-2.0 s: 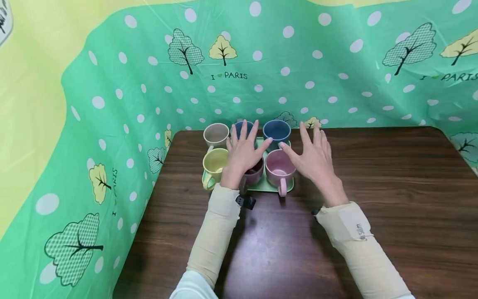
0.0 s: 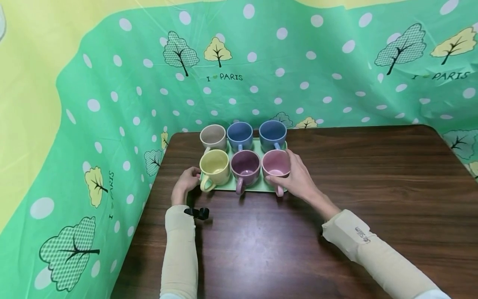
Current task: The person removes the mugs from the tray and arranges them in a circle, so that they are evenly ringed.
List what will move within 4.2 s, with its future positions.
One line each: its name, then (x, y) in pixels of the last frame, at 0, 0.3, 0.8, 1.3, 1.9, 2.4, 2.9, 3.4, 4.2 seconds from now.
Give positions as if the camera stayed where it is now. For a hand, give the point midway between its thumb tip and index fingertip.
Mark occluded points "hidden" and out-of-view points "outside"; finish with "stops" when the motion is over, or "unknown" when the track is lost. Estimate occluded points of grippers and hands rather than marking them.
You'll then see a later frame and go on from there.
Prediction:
pink mug: (276, 168) (278, 168) (288, 163) (307, 161) (333, 162) (358, 161) (372, 160) (376, 160) (380, 157)
right hand: (285, 163) (285, 163) (294, 158) (316, 155) (345, 154) (372, 154) (385, 152) (390, 151) (394, 148)

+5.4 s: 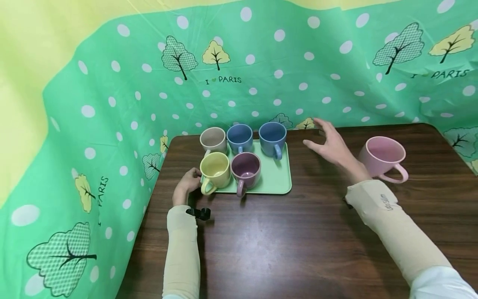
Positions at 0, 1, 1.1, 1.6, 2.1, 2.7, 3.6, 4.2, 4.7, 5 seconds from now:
blue mug: (272, 138) (272, 138) (272, 138) (272, 138) (280, 138) (308, 148) (345, 168) (371, 176) (384, 179) (390, 182)
right hand: (318, 129) (283, 131) (283, 131) (282, 133) (289, 132) (317, 141) (356, 165) (385, 171) (398, 174) (405, 175)

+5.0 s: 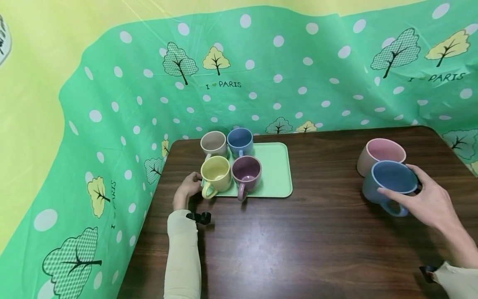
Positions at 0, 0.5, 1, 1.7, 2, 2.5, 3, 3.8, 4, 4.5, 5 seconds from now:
blue mug: (389, 184) (398, 185) (404, 186) stops
right hand: (404, 177) (416, 178) (424, 179) (428, 178) (427, 170) (391, 154) (347, 151) (305, 154) (299, 156) (280, 162) (263, 167)

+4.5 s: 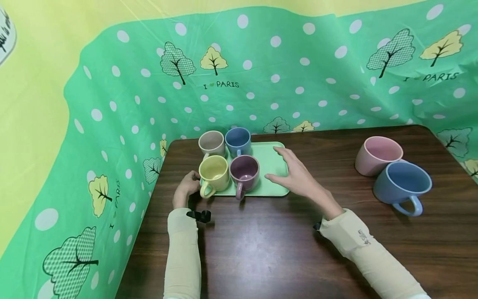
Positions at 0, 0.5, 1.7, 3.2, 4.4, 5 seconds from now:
purple mug: (244, 172) (244, 172) (246, 174) (295, 171) (328, 182) (350, 189)
right hand: (277, 161) (261, 166) (252, 170) (305, 167) (338, 177) (362, 185)

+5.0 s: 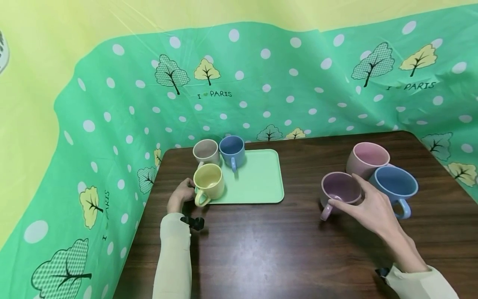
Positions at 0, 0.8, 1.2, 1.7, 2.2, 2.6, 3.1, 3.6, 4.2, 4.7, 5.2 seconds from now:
purple mug: (341, 193) (358, 200) (362, 201) (365, 204) (372, 208) (376, 209) (377, 211) (377, 211) (378, 212) stops
right hand: (351, 188) (369, 195) (375, 196) (377, 200) (386, 204) (393, 204) (393, 207) (397, 207) (401, 208) stops

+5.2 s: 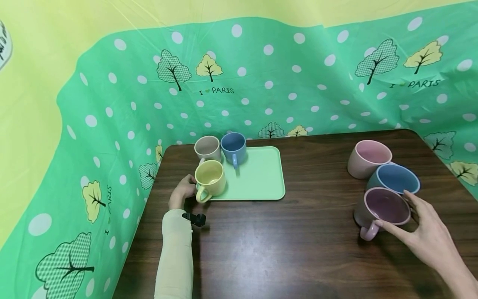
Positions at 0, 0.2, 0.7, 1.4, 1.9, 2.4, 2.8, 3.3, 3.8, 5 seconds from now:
right hand: (404, 207) (405, 206) (403, 193) (362, 170) (322, 156) (290, 148) (273, 144) (261, 143) (251, 142) (242, 141)

